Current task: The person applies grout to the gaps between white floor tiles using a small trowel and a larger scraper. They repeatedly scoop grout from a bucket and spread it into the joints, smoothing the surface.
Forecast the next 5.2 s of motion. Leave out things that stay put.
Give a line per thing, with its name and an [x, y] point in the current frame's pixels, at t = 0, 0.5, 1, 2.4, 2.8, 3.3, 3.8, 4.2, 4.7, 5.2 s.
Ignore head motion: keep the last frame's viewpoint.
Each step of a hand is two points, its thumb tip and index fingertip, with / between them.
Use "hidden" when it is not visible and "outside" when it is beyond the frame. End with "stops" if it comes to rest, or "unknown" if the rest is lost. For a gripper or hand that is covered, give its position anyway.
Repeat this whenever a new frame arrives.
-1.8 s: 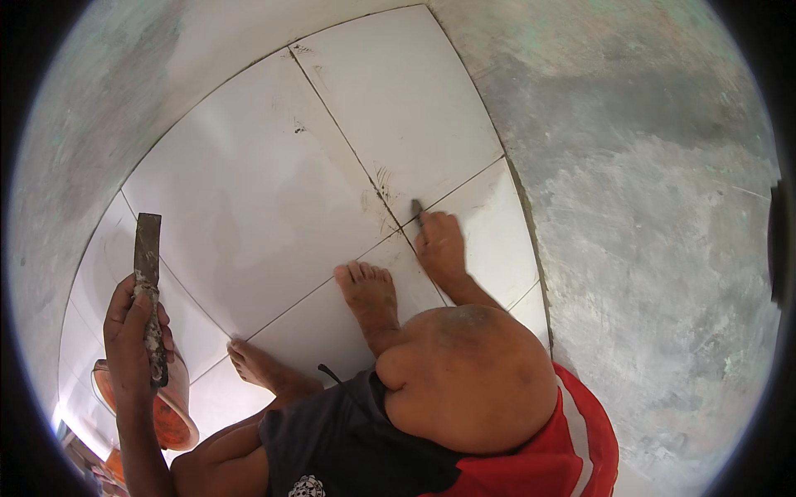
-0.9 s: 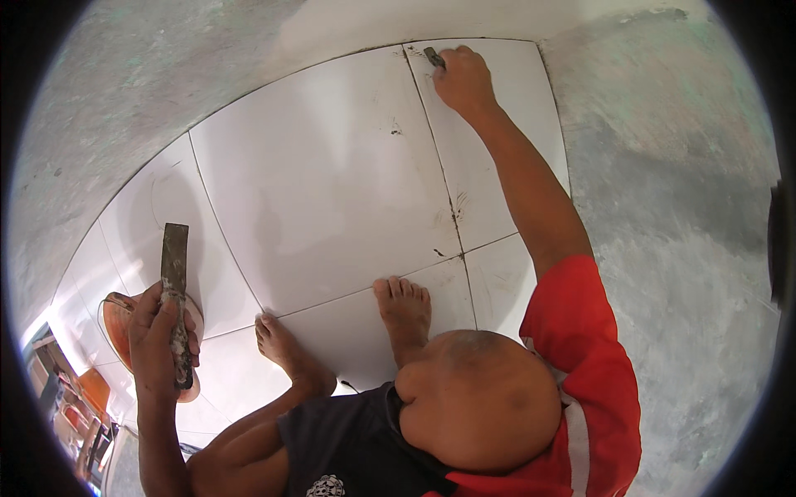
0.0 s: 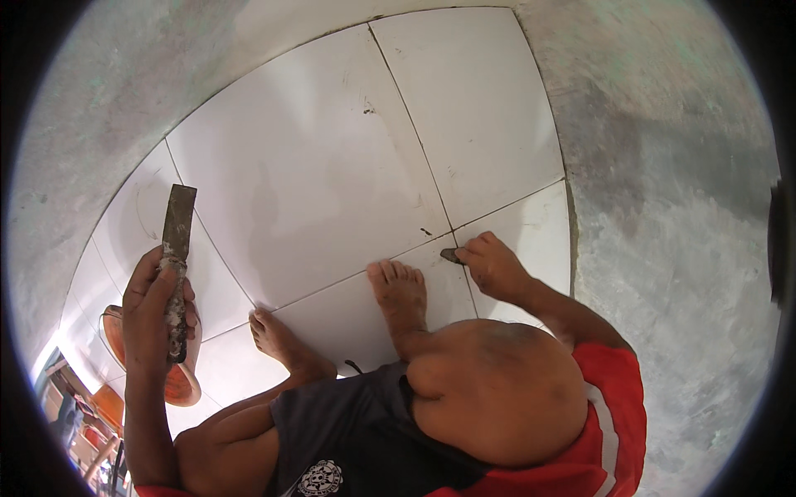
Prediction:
long flat metal scraper: [175, 268] [97, 307] [161, 404] [172, 290] [165, 309] [159, 313] [177, 311] [160, 303] [102, 327] [100, 290]
small dark tapered grout trowel: [451, 256] [374, 125] [444, 230] [132, 268] [131, 267] [134, 252] [144, 263] [139, 264] [92, 314] [203, 224]
left hand: [167, 266]/[176, 249] [101, 325]/[96, 307] [143, 387]/[145, 370] [174, 300]/[177, 283] [165, 316]/[175, 302] [157, 317]/[169, 316] [170, 286]/[181, 283] [159, 312]/[172, 307] [127, 344]/[93, 322] [118, 323]/[98, 292]
right hand: [470, 264]/[458, 256] [396, 128]/[386, 126] [457, 234]/[441, 224] [135, 276]/[132, 265] [134, 272]/[131, 261] [136, 261]/[136, 244] [146, 276]/[147, 255] [143, 278]/[143, 257] [84, 311]/[90, 307] [209, 230]/[200, 209]

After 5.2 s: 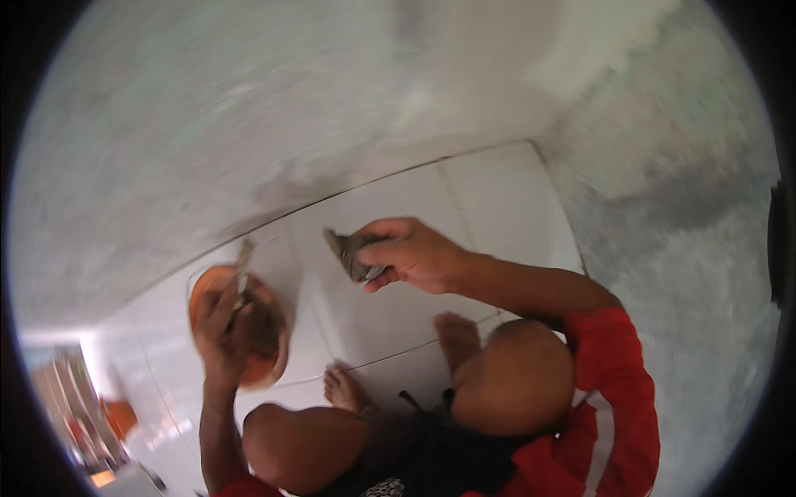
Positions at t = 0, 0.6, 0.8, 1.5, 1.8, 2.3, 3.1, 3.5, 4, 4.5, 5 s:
long flat metal scraper: [240, 281] [372, 245] [375, 252] [368, 242] [370, 237] [371, 233] [370, 233] [383, 229] [373, 237] [377, 236] [385, 236]
small dark tapered grout trowel: [353, 255] [539, 234] [518, 202] [511, 155] [529, 148] [527, 149] [438, 194] [419, 192] [404, 218] [441, 209] [431, 236]
left hand: [243, 310]/[239, 281] [350, 284]/[366, 243] [360, 283]/[371, 248] [353, 270]/[362, 240] [356, 264]/[365, 234] [360, 257]/[368, 230] [374, 235]/[371, 236] [388, 226]/[391, 233] [377, 224]/[384, 234] [384, 233]/[388, 239] [393, 239]/[394, 244]
right hand: [362, 255]/[349, 249] [539, 238]/[539, 233] [517, 206]/[518, 202] [504, 161]/[509, 161] [524, 153]/[529, 153] [521, 152]/[525, 154] [437, 196]/[439, 190] [416, 205]/[417, 181] [416, 239]/[405, 206] [446, 222]/[439, 205] [441, 246]/[428, 233]

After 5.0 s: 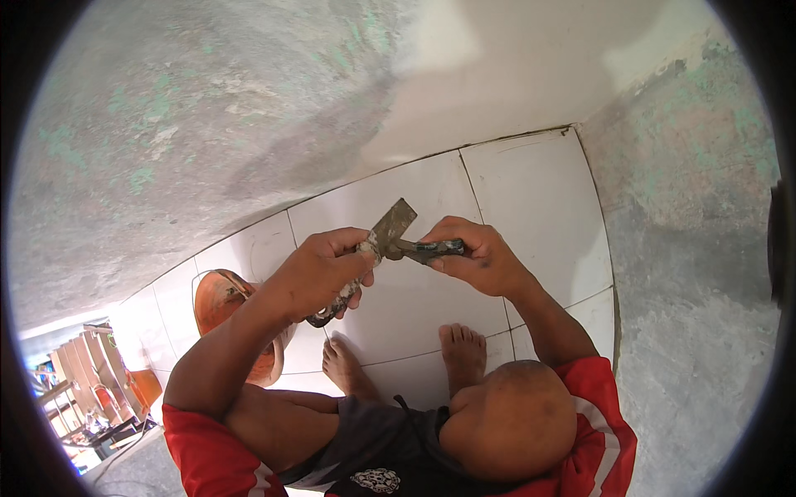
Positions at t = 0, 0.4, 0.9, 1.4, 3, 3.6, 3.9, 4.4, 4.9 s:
long flat metal scraper: [368, 252] [348, 253] [349, 253] [346, 257] [336, 253] [325, 253] [319, 248] stops
small dark tapered grout trowel: [427, 250] [540, 177] [520, 147] [517, 144] [412, 183] [370, 230] [399, 232] [402, 232] [456, 142]
left hand: [373, 261]/[380, 258] [351, 259]/[356, 259] [351, 258]/[356, 259] [349, 258]/[354, 261] [339, 251]/[348, 252] [328, 242]/[339, 248] [321, 243]/[333, 246] [320, 250]/[328, 252] [318, 250]/[325, 252]
right hand: [437, 263]/[423, 246] [544, 183]/[540, 174] [519, 151]/[523, 150] [511, 144]/[517, 144] [412, 196]/[412, 181] [387, 255]/[370, 224] [406, 245]/[394, 217] [413, 239]/[403, 224] [460, 146]/[465, 141]

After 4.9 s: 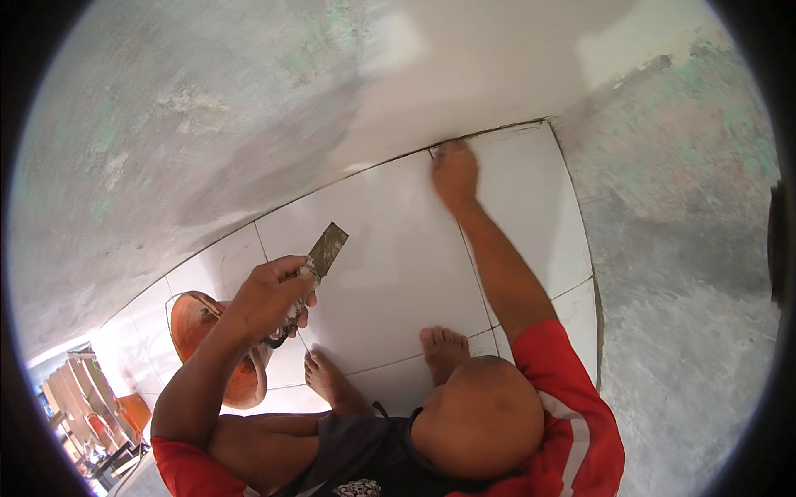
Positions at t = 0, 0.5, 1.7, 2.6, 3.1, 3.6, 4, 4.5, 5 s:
long flat metal scraper: [308, 276] [313, 270] [294, 275] [353, 341] [346, 352] [365, 337] [437, 296] [459, 286] [423, 376]
small dark tapered grout trowel: [437, 153] [429, 153] [424, 185] [470, 266] [452, 282] [447, 302] [501, 295] [556, 280] [543, 197]
left hand: [313, 279]/[319, 279] [315, 273]/[322, 274] [292, 288]/[301, 276] [356, 341]/[360, 342] [346, 357]/[351, 348] [367, 350]/[372, 327] [448, 318]/[439, 282] [440, 306]/[465, 293] [418, 404]/[429, 372]
right hand: [440, 156]/[445, 152] [426, 153]/[434, 151] [421, 190]/[421, 178] [471, 276]/[469, 260] [456, 291]/[450, 277] [456, 317]/[444, 292] [526, 294]/[509, 282] [582, 283]/[569, 273] [542, 199]/[541, 202]

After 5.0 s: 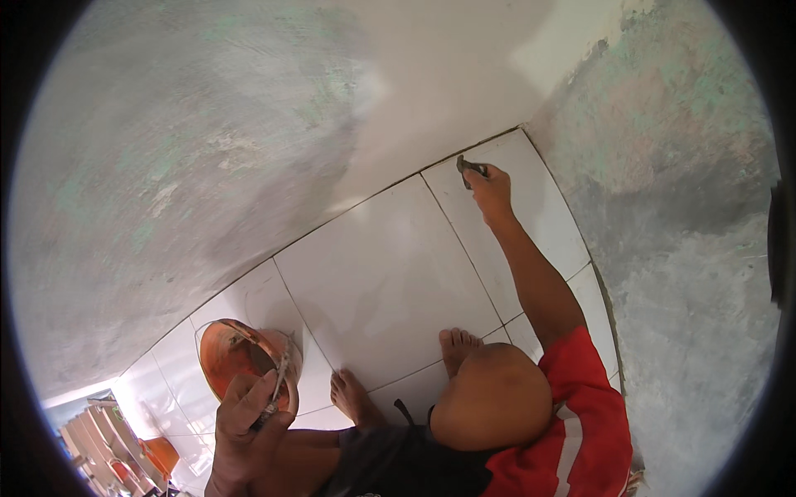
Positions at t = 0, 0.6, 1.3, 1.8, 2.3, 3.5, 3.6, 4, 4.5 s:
long flat metal scraper: [277, 383] [252, 349] [252, 336] [246, 330] [261, 322] [256, 311] [257, 310] [257, 312] [249, 319]
small dark tapered grout trowel: [469, 170] [467, 162] [458, 160] [517, 133] [387, 189] [506, 137] [514, 138] [484, 143] [349, 225]
left hand: [286, 422]/[273, 375] [261, 388]/[255, 343] [256, 371]/[253, 325] [252, 365]/[248, 322] [257, 357]/[259, 312] [254, 346]/[255, 308] [256, 347]/[257, 308] [254, 347]/[256, 308] [251, 342]/[252, 309]
right hand: [467, 172]/[470, 177] [459, 162]/[465, 166] [447, 164]/[455, 164] [505, 136]/[513, 142] [389, 189]/[395, 188] [503, 139]/[508, 142] [510, 140]/[515, 144] [477, 143]/[485, 145] [352, 229]/[354, 225]

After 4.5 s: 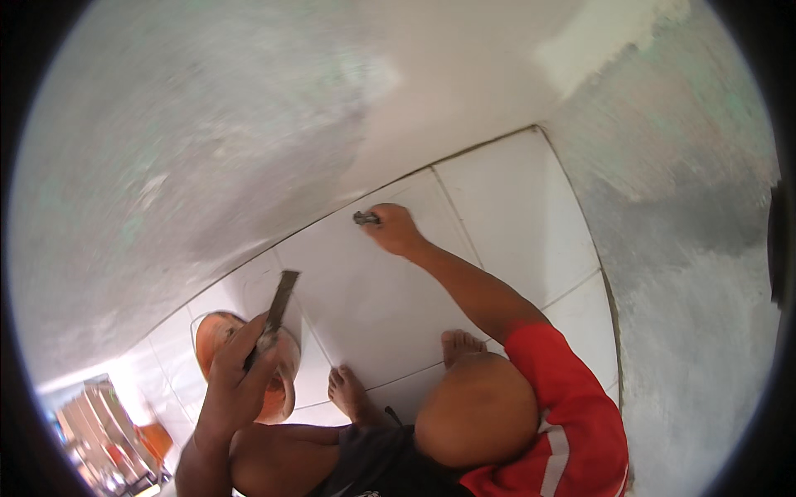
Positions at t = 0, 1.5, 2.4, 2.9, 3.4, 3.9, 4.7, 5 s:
long flat metal scraper: [271, 326] [332, 320] [328, 309] [330, 309] [324, 317] [325, 313] [321, 311] [319, 310]
small dark tapered grout trowel: [367, 219] [391, 295] [523, 289] [556, 199] [536, 134] [539, 131] [537, 134] [539, 143]
left hand: [274, 351]/[274, 315] [336, 322]/[347, 314] [331, 309]/[339, 299] [330, 310]/[339, 302] [324, 318]/[331, 318] [325, 315]/[333, 311] [319, 311]/[327, 301] [318, 310]/[325, 301]
right hand: [370, 223]/[372, 219] [397, 307]/[379, 292] [534, 291]/[529, 280] [555, 205]/[556, 196] [539, 150]/[539, 143] [544, 149]/[542, 144] [541, 149]/[539, 145] [542, 158]/[542, 156]

